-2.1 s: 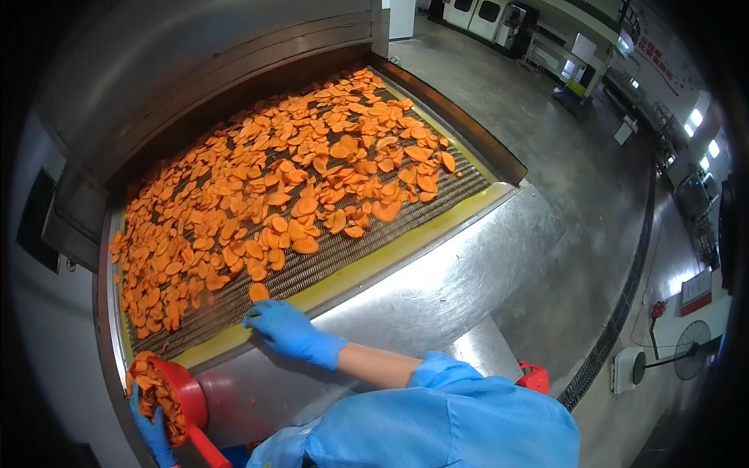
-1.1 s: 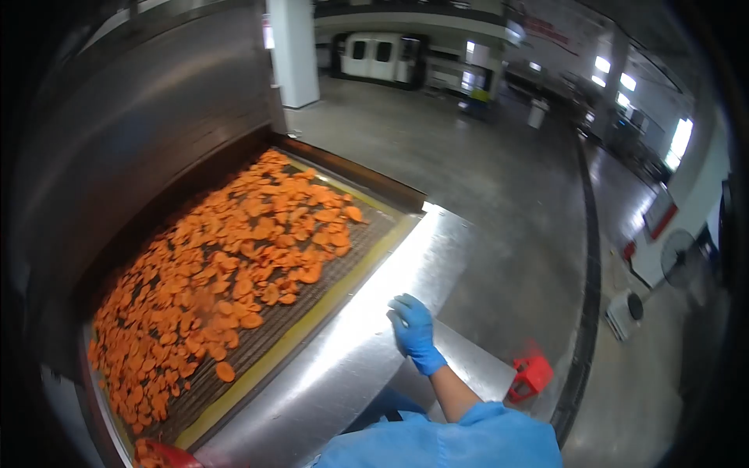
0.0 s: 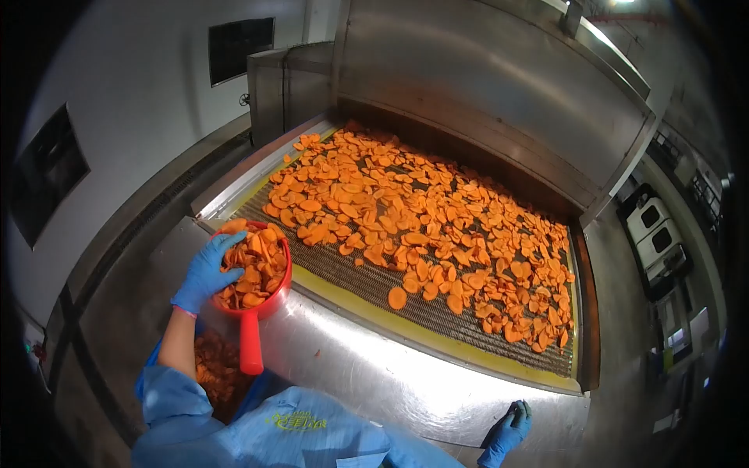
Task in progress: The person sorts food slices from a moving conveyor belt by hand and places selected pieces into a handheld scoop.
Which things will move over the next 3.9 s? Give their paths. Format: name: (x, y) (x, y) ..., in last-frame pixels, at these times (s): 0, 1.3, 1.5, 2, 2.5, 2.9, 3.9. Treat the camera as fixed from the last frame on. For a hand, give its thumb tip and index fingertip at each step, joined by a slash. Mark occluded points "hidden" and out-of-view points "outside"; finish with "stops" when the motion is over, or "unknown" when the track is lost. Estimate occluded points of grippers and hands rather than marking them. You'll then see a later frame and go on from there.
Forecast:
right hand: (513, 414)/(517, 405) (515, 411)/(516, 408) (515, 413)/(517, 410) (515, 413)/(516, 409) (512, 414)/(517, 409) (516, 405)/(521, 398) outside

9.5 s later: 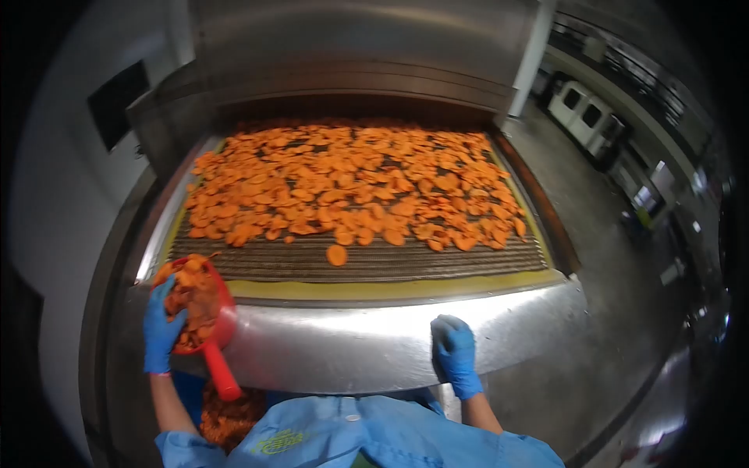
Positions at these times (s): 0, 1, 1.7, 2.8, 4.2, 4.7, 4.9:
red plastic scoop: (194, 307) (189, 307) (189, 306) (187, 310) (137, 325) (121, 316) (121, 312)
left hand: (182, 314)/(170, 279) (184, 314)/(169, 278) (184, 315)/(170, 279) (184, 317)/(167, 282) (145, 332)/(123, 306) (129, 325)/(107, 303) (128, 323)/(108, 302)
right hand: (437, 333)/(437, 324) (437, 336)/(434, 326) (436, 338)/(435, 326) (429, 339)/(427, 327) (172, 368)/(180, 365) (159, 290)/(173, 295) (191, 189)/(193, 183)

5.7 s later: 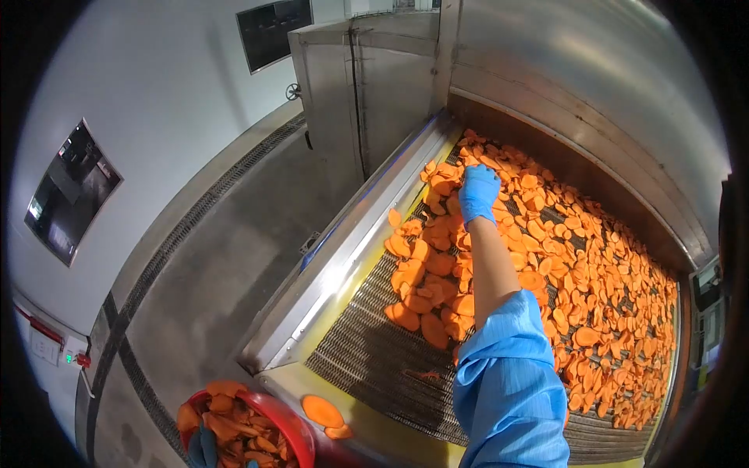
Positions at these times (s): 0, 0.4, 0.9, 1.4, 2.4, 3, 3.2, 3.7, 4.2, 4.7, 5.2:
handful of orange slices: hidden hidden hidden hidden hidden (218, 457) (206, 465) (417, 404) (430, 414) (449, 427) (446, 438)
left hand: (252, 462)/(203, 429) (251, 461)/(204, 428) (246, 457)/(203, 425) (248, 464)/(198, 431) outside/(198, 440) outside/(209, 457) outside (397, 370)/(403, 340) (376, 314)/(377, 300) (392, 332)/(387, 321) (366, 342)/(366, 326)
right hand: (468, 182)/(465, 172) (473, 194)/(481, 185) (390, 226)/(398, 215) (444, 316)/(437, 290) outside/(239, 442) outside/(214, 438) outside/(201, 428) (454, 421)/(440, 386) (507, 394)/(500, 370) (551, 412)/(550, 395) (569, 415)/(574, 392)

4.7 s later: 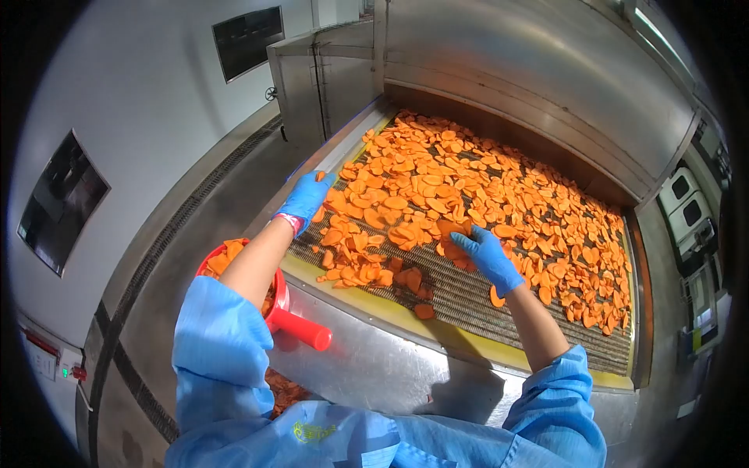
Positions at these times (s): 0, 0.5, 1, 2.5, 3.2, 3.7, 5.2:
handful of orange slices: (380, 252) (382, 267) (358, 257) (345, 254) (339, 260) (342, 256) hidden
left hand: (335, 179)/(334, 181) (323, 194)/(324, 193) (334, 210)/(321, 200) (183, 355)/(187, 347) (187, 376)/(186, 364) (196, 358)/(196, 341) (217, 292)/(217, 276)
right hand: (453, 238)/(454, 234) (475, 248)/(474, 233) (400, 268)/(393, 245) (364, 225)/(354, 208) (333, 285)/(317, 277) (385, 263)/(373, 251) (253, 326)/(239, 310)

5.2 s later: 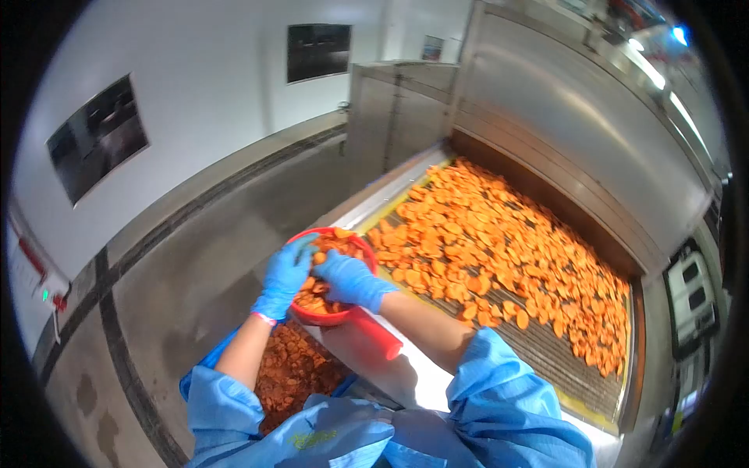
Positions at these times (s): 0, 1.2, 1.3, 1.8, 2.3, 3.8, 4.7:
handful of orange slices: (321, 260) (397, 237) (445, 241) (536, 282) (536, 294) (528, 306) (529, 289)
left hand: (310, 251)/(313, 237) (396, 211)/(406, 218) (443, 220)/(454, 230) (538, 268)/(535, 268) (537, 279)/(538, 270) (547, 291)/(532, 278) (538, 279)/(532, 287)
right hand: (330, 292)/(319, 276) (406, 258)/(409, 233) (449, 258)/(452, 238) (554, 284)/(553, 268) (556, 286)/(553, 290) (561, 327)/(561, 309) (549, 284)/(545, 279)

